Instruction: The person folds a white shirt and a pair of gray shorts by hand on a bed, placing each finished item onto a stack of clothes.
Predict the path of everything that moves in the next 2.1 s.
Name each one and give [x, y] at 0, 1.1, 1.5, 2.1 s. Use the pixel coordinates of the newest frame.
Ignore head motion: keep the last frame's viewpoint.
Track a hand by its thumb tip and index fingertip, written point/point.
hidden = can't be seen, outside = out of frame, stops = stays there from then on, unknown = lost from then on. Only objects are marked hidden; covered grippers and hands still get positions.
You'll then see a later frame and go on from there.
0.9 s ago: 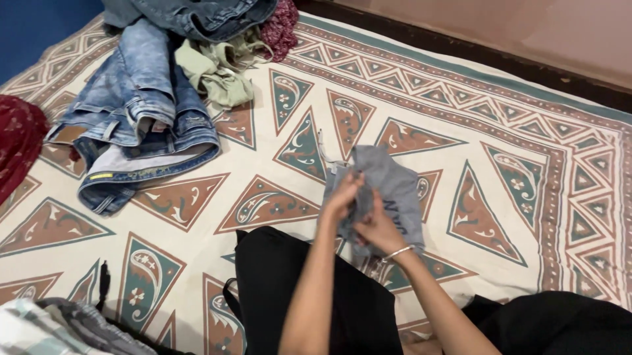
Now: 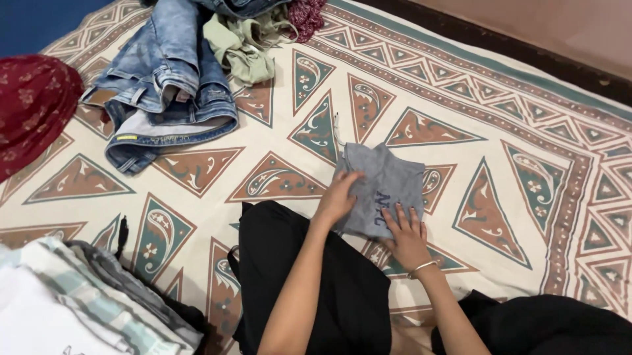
gray shorts with dark lettering: [380, 190] [380, 193] [383, 195] [434, 212]
left hand: [353, 199]/[362, 174] [374, 186]/[367, 162] [399, 182]/[394, 177] [389, 194]/[403, 183]
right hand: [381, 241]/[385, 209] [395, 219]/[401, 212] [414, 198]/[409, 192] [392, 202]/[398, 184]

